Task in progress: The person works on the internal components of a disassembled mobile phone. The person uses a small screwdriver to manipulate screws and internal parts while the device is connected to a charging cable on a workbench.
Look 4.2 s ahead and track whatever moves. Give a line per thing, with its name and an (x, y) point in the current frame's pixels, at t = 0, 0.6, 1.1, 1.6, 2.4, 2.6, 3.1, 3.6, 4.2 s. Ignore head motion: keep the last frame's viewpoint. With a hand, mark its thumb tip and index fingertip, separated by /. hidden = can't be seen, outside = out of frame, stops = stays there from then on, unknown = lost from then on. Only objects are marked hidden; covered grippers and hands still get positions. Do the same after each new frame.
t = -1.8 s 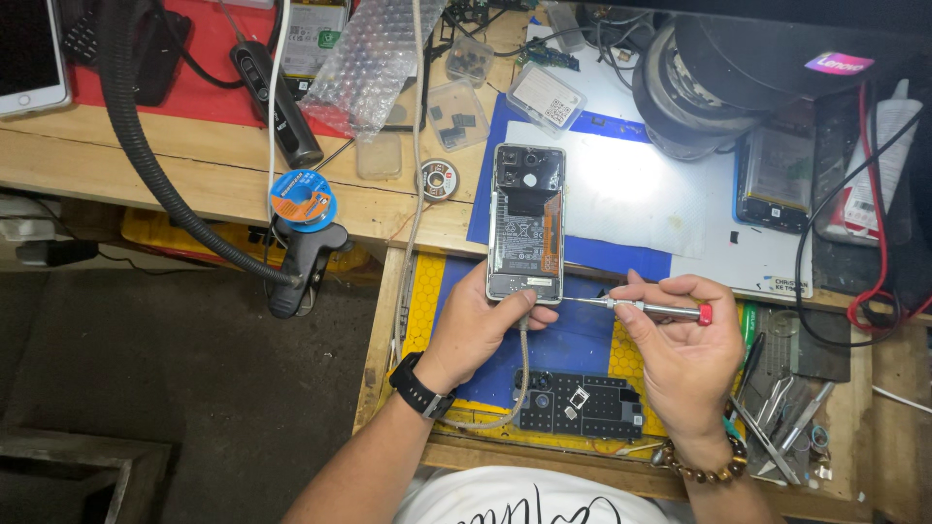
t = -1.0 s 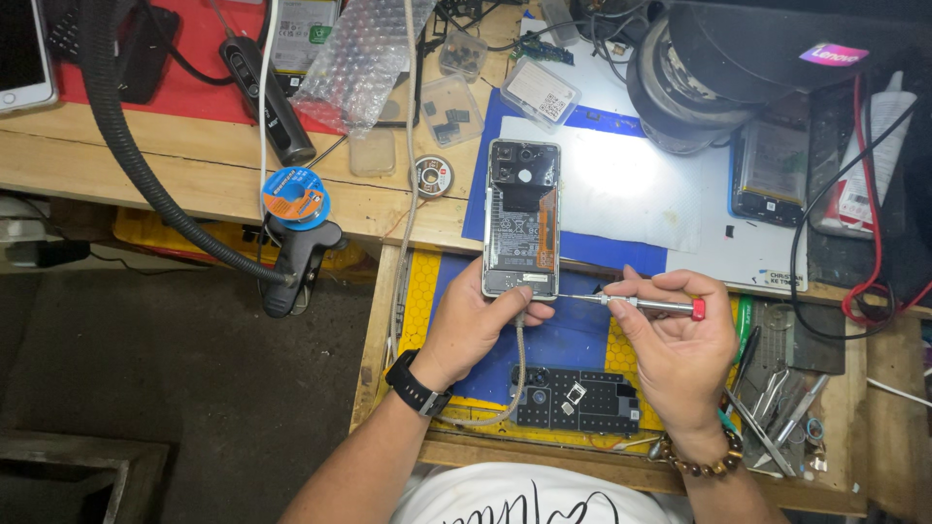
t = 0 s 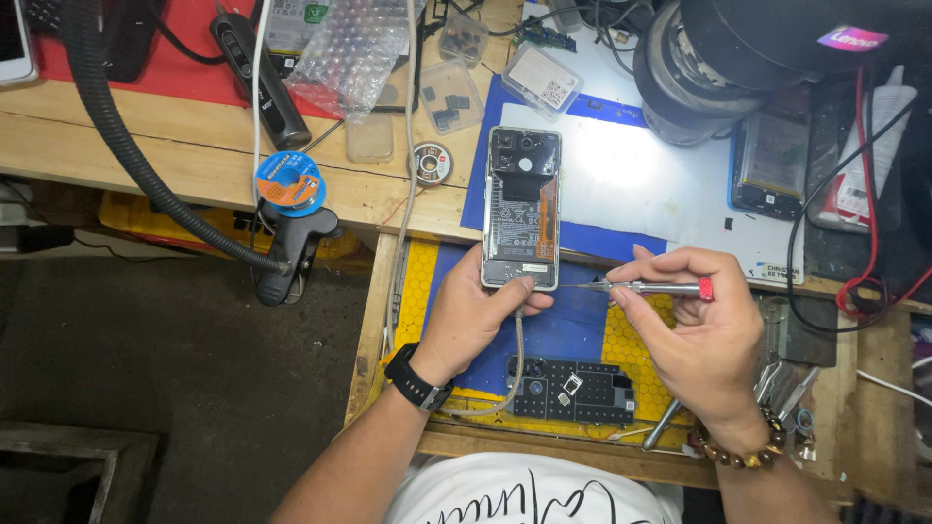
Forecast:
small silver screwdriver with red cap: (651, 288) (639, 292) (647, 278) (638, 277) (635, 278) (634, 272) (613, 242) (612, 237) (593, 236)
left hand: (528, 277)/(532, 257) (529, 278)/(532, 255) (511, 269)/(486, 244) (543, 292)/(536, 265) (542, 291)/(538, 279) stops
right hand: (619, 293)/(657, 260) (608, 295)/(645, 265) (625, 280)/(661, 248) (616, 279)/(653, 249) (612, 280)/(647, 247) (612, 276)/(644, 241) (593, 260)/(616, 202) (585, 255)/(607, 194) (572, 260)/(582, 191)

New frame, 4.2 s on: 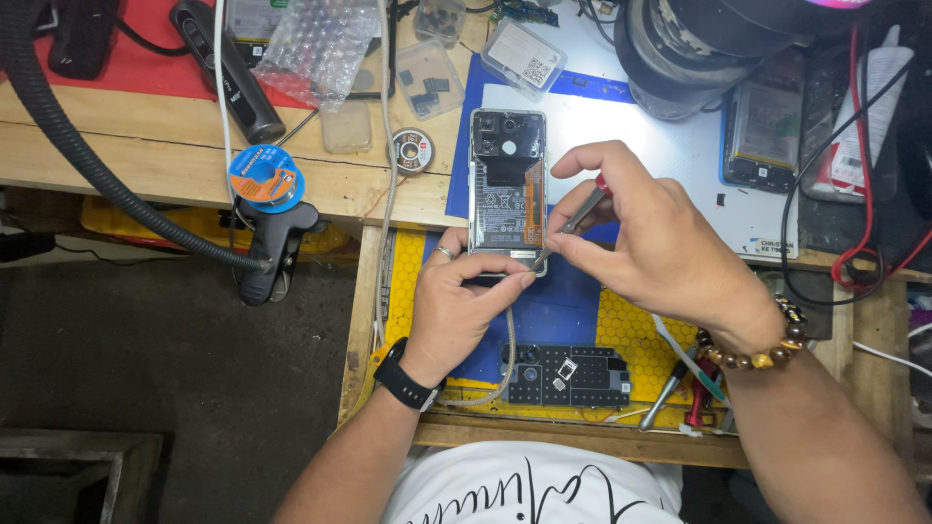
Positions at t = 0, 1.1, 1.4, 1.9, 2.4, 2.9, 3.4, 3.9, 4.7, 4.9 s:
small silver screwdriver with red cap: (577, 218) (593, 257) (568, 269) (582, 260) (585, 252) (577, 255) (582, 258) (584, 256) (614, 249) (615, 251)
left hand: (527, 278)/(523, 266) (511, 259)/(513, 253) (510, 260)/(513, 253) (510, 259)/(514, 255) (510, 259)/(516, 256) (512, 260)/(516, 256) (516, 267)/(517, 259) (517, 269)/(519, 259) stops
right hand: (557, 243)/(563, 172) (568, 272)/(588, 219) (565, 287)/(552, 252) (570, 288)/(568, 250) (564, 274)/(576, 234) (565, 279)/(560, 233) (556, 274)/(572, 218) (564, 282)/(570, 205) (591, 259)/(624, 210) (593, 258)/(626, 213)

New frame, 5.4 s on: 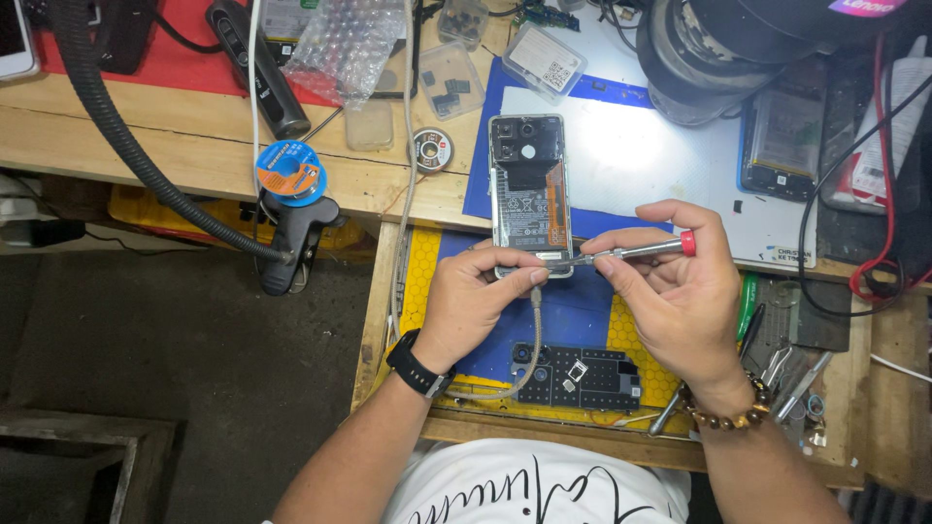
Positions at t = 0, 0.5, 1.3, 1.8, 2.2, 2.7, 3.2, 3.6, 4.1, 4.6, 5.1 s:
small silver screwdriver with red cap: (631, 252) (631, 247) (634, 251) (633, 255) (633, 254) (628, 253) (607, 248) (609, 252) (594, 253) (555, 246) (546, 244)
left hand: (538, 275)/(539, 263) (538, 273)/(538, 262) (538, 270)/(538, 262) (537, 270)/(539, 263) (537, 270)/(540, 263) (514, 257)/(514, 199) (513, 258)/(473, 175) (516, 258)/(480, 179) (517, 258)/(488, 185) stops
right hand: (609, 260)/(642, 213) (606, 260)/(641, 203) (610, 259)/(649, 213) (609, 266)/(645, 223) (608, 261)/(644, 219) (599, 259)/(642, 217) (579, 256)/(610, 209) (577, 260)/(609, 218) (559, 262)/(582, 218) (547, 266)/(546, 229) (530, 256)/(570, 242)

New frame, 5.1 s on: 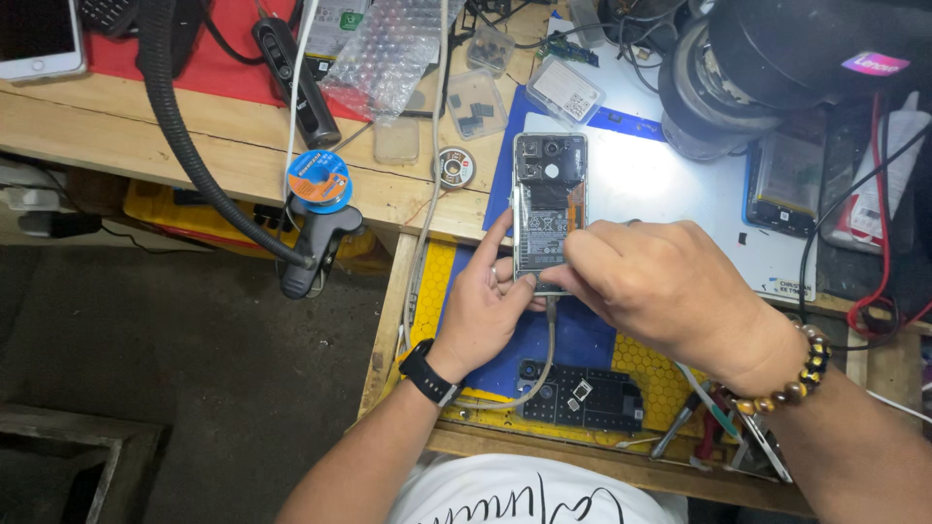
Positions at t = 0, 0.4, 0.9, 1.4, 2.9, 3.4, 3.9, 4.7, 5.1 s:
opened smartphone with exposed battery: (550, 214) (551, 210) (552, 209) (551, 208) (515, 189) (511, 183) (542, 204) (571, 224) (570, 222)
small silver screwdriver with red cap: (568, 268) (564, 266) (572, 266) (570, 261) (625, 305) (598, 307) (663, 326) (623, 272) (620, 272)
left hand: (532, 276)/(508, 206) (532, 277)/(509, 208) (533, 276)/(511, 207) (531, 276)/(510, 209) (489, 251)/(476, 189) (478, 248)/(475, 185) (514, 266)/(496, 202) (550, 291)/(527, 212) (550, 294)/(530, 214)
right hand: (551, 278)/(591, 267) (554, 275)/(578, 262) (565, 275)/(566, 246) (567, 279)/(568, 230) (604, 306)/(635, 281) (581, 308)/(607, 288) (645, 326)/(679, 306) (614, 261)/(644, 244) (609, 263)/(641, 248)

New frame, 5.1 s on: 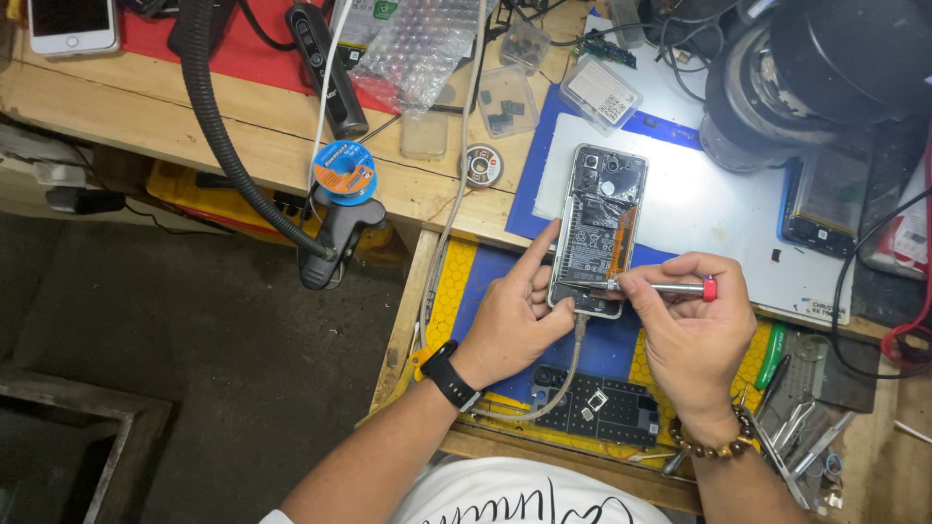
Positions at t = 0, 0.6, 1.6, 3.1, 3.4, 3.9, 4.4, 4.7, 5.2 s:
small silver screwdriver with red cap: (647, 287) (644, 288) (642, 287) (664, 280) (662, 293) (624, 292) (582, 285) (578, 263) (581, 272)
left hand: (572, 305)/(555, 221) (573, 302)/(554, 220) (573, 296)/(568, 236) (580, 296)/(582, 273) (567, 295)/(566, 231) (569, 299)/(550, 219) stops
right hand: (635, 277)/(671, 262) (632, 281)/(667, 267) (630, 285)/(664, 270) (657, 284)/(692, 259) (634, 299)/(671, 272) (598, 300)/(629, 274) (581, 306)/(580, 284) (568, 286)/(598, 256) (569, 295)/(570, 245)

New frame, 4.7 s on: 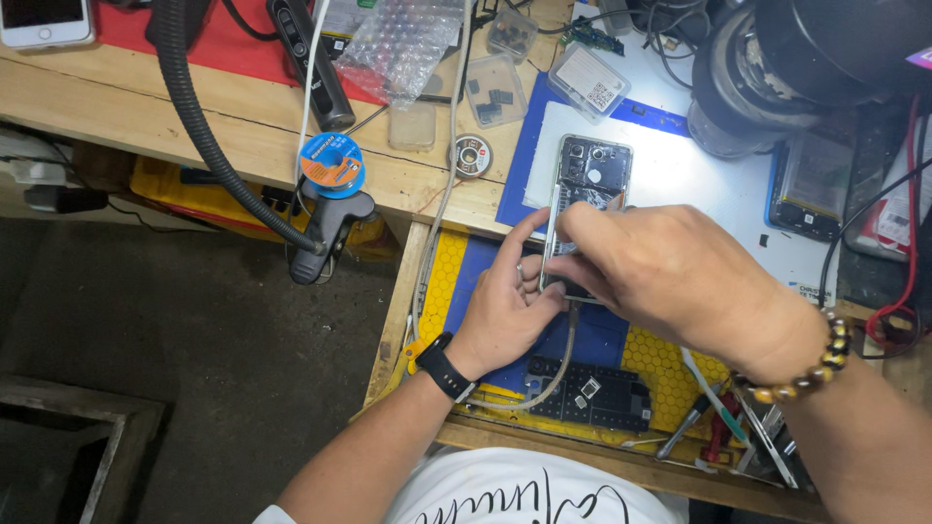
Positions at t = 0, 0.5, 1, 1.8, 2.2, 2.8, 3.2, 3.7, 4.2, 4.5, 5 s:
opened smartphone with exposed battery: (585, 218) (586, 219) (584, 220) (584, 221) (584, 221) (583, 223) (549, 199) (529, 184) (531, 186) (552, 206) (581, 224)
small silver screwdriver with red cap: (569, 250) (573, 259) (578, 259) (570, 269) (573, 259) (613, 261) (668, 303) (609, 299) (608, 307) (675, 314) (662, 288)
left hand: (558, 289)/(542, 210) (562, 290)/(545, 208) (559, 289)/(544, 212) (561, 295)/(541, 213) (560, 293)/(542, 213) (556, 290)/(543, 211) (509, 260)/(503, 192) (480, 247)/(488, 179) (486, 247)/(490, 180) (518, 264)/(511, 194) (561, 294)/(561, 266)
right hand: (560, 274)/(590, 243) (561, 283)/(561, 232) (561, 275)/(559, 239) (558, 292)/(560, 220) (559, 278)/(562, 216) (593, 281)/(612, 219) (641, 304)/(681, 277) (589, 296)/(622, 277) (588, 305)/(623, 285) (655, 315)/(697, 288) (648, 287)/(690, 265)

